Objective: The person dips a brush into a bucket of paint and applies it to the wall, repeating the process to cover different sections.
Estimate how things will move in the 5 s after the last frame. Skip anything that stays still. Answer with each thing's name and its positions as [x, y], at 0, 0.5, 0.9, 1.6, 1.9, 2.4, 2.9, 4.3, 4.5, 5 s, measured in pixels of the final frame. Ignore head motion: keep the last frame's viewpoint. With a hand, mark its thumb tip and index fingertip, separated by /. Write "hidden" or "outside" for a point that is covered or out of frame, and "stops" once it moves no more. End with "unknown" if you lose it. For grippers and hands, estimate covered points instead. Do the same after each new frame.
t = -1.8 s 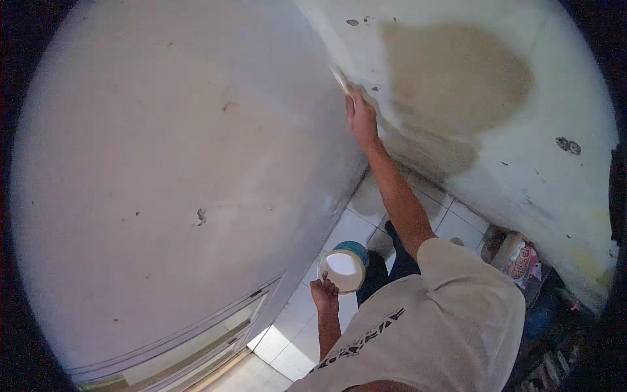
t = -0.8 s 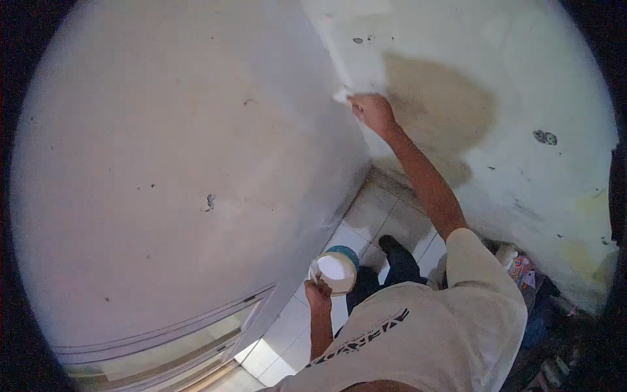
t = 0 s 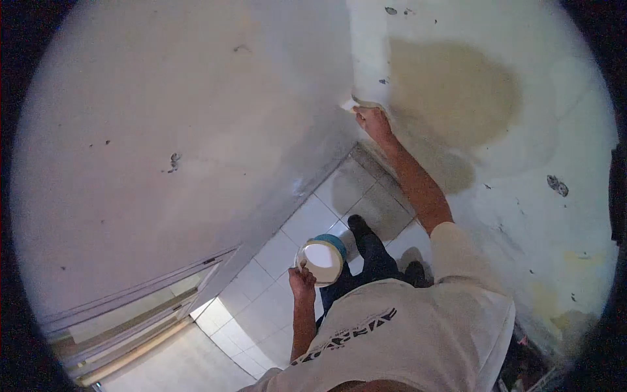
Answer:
paintbrush with red-tipped handle: [353, 108] [369, 19] [347, 27] [361, 83] [355, 71] [358, 71] [357, 104] [272, 34] [323, 135] [238, 71]
small blue and white paint bucket: [322, 259] [318, 261] [315, 253] [318, 254] [316, 252] [320, 250] [322, 256] [291, 274] [283, 282] [270, 295]
left hand: [295, 267]/[305, 262] [291, 266]/[300, 262] [287, 263]/[296, 258] [286, 262]/[294, 260] [292, 259]/[301, 255] [293, 260]/[303, 256] [299, 261]/[305, 259] [272, 269]/[286, 264] [262, 278]/[274, 271] [250, 295]/[257, 288]
right hand: [360, 115]/[357, 108] [371, 32]/[369, 23] [364, 40]/[367, 36] [369, 88]/[368, 84] [360, 86]/[357, 74] [363, 87]/[362, 75] [362, 108]/[362, 106] [290, 50]/[287, 34] [323, 133]/[324, 124] [259, 96]/[264, 67]

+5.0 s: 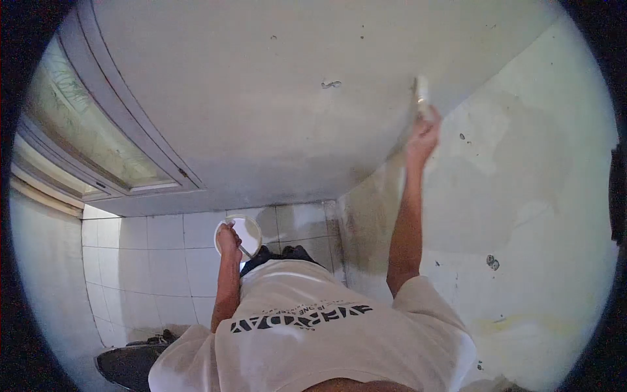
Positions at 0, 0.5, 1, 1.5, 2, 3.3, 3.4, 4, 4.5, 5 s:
paintbrush with red-tipped handle: [423, 101] [366, 114] [379, 110] [372, 108] [362, 117] [347, 112] [361, 109] [358, 95] [377, 110] [412, 118]
small blue and white paint bucket: [239, 237] [237, 243] [222, 240] [221, 236] [221, 237] [218, 238] [218, 238] [221, 239] stops
left hand: [223, 223]/[233, 222] [216, 230]/[225, 232] [206, 229]/[212, 228] [203, 224]/[211, 224] [203, 224]/[211, 225] [203, 227]/[210, 226] stops
right hand: [422, 116]/[430, 110] [358, 102]/[351, 101] [373, 94]/[363, 98] [373, 94]/[357, 93] [361, 105]/[348, 102] [334, 107]/[330, 108] [346, 102]/[344, 95] [334, 91]/[330, 89] [371, 100]/[367, 94] [421, 108]/[411, 101]

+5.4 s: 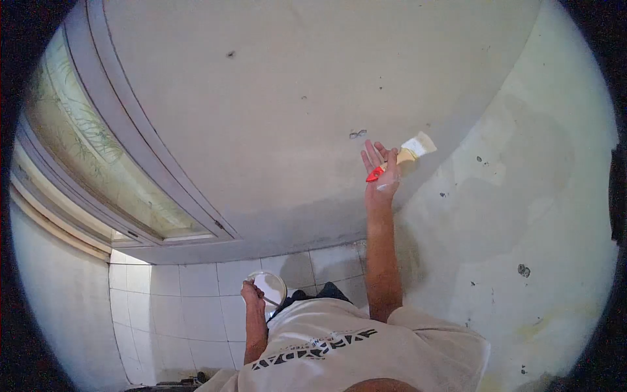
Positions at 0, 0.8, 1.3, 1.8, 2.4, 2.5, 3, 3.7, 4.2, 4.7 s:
paintbrush with red-tipped handle: [404, 156] [404, 150] [380, 211] [341, 252] [332, 242] [316, 254] [330, 257] [331, 280] [329, 288] [327, 283]
small blue and white paint bucket: [265, 291] [262, 294] [265, 293] [276, 283] [310, 259] [310, 260] [313, 272] [312, 281] stops
left hand: [246, 279]/[253, 280] [245, 282]/[251, 283] [246, 282]/[250, 284] [254, 271]/[263, 269] [283, 244]/[301, 243] [285, 244]/[303, 242] [291, 258]/[306, 253] [293, 278]/[302, 269] stops
right hand: [397, 150]/[389, 147] [388, 144]/[381, 144] [366, 219]/[364, 222] [350, 263]/[350, 256] [333, 240]/[333, 238] [316, 254]/[316, 247] [332, 251]/[332, 252] [335, 278]/[331, 276] [332, 283]/[327, 282] [332, 283]/[326, 281]

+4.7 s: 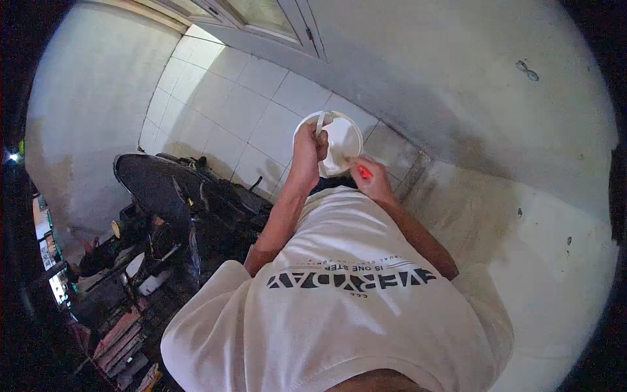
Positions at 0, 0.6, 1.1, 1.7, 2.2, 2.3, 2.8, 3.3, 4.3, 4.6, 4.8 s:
paintbrush with red-tipped handle: [349, 162] [351, 165] [350, 167] [353, 164] [357, 163] [354, 167] [365, 165] [375, 165] [569, 203] [575, 207] [577, 196]
small blue and white paint bucket: [329, 143] [329, 143] [327, 145] [332, 145] [335, 147] [335, 147] [338, 145] [362, 140] [350, 123] [326, 122] [310, 120]
left hand: [312, 127]/[331, 124] [310, 126]/[329, 122] [308, 129]/[327, 124] [313, 127]/[333, 124] [314, 130]/[335, 127] [315, 128]/[335, 125] [318, 126]/[339, 123] [347, 117]/[366, 120] [328, 89]/[342, 93] [306, 95]/[318, 99] [288, 96]/[299, 98]
right hand: [353, 166]/[350, 160] [358, 166]/[354, 159] [354, 165]/[349, 159] [359, 164]/[356, 159] [359, 167]/[356, 161] [356, 168]/[353, 163] [379, 172]/[375, 167] [384, 181]/[383, 174] [550, 216]/[568, 216] [558, 219]/[573, 219] [561, 210]/[575, 209]

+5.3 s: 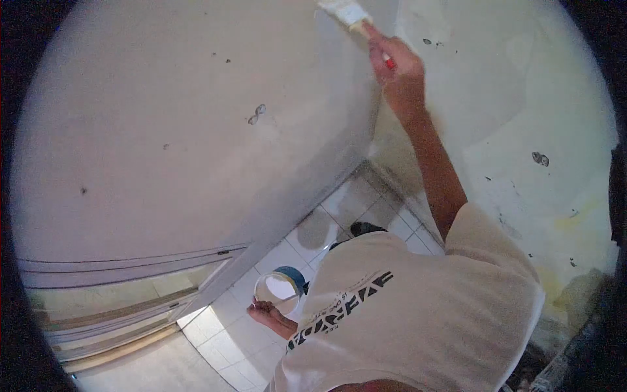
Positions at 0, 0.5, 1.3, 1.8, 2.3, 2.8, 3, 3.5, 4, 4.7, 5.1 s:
paintbrush with red-tipped handle: [362, 26] [358, 66] [367, 10] [362, 98] [355, 130] [363, 68] [352, 130] [368, 78] [362, 91] [369, 35] [359, 63]
small blue and white paint bucket: [280, 289] [285, 285] [289, 299] [295, 298] [293, 304] [297, 307] [295, 306] [294, 305] [294, 300] [299, 309] [295, 307]
left hand: [250, 306]/[255, 298] [251, 303]/[256, 295] [256, 317]/[260, 309] [262, 315]/[268, 313] [263, 326]/[267, 317] [268, 331]/[270, 323] [271, 332]/[271, 323] [269, 326]/[268, 318] [276, 322]/[276, 315] [277, 326]/[278, 320] [273, 327]/[273, 319]
right hand: [373, 51]/[370, 26] [367, 77]/[361, 65] [385, 20]/[380, 12] [374, 109]/[367, 99] [359, 140]/[354, 130] [367, 88]/[363, 71] [357, 141]/[352, 128] [378, 82]/[375, 73] [369, 102]/[365, 90] [381, 49]/[381, 46] [365, 83]/[361, 71]

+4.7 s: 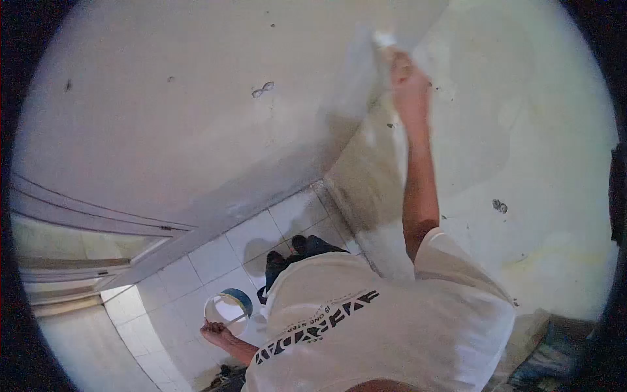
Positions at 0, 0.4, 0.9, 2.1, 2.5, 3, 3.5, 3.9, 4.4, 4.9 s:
paintbrush with red-tipped handle: [389, 50] [367, 73] [350, 103] [390, 99] [345, 146] [344, 139] [446, 44] [383, 102] [386, 97] [447, 72]
small blue and white paint bucket: [228, 312] [224, 309] [224, 304] [223, 309] [234, 288] [263, 254] [278, 261] [266, 266] [264, 268] [271, 257]
left hand: [202, 326]/[204, 319] [198, 326]/[199, 318] [199, 321]/[201, 316] [189, 322]/[191, 314] [194, 297]/[196, 287] [220, 263]/[224, 254] [238, 259]/[241, 266] [232, 266]/[235, 257] [229, 271]/[236, 267] [237, 257]/[238, 251]
right hand: [395, 67]/[395, 64] [366, 93]/[366, 80] [349, 120]/[351, 105] [388, 117]/[387, 108] [345, 157]/[345, 147] [349, 144]/[347, 143] [450, 58]/[447, 50] [383, 118]/[383, 104] [384, 115]/[386, 101] [445, 89]/[444, 80]

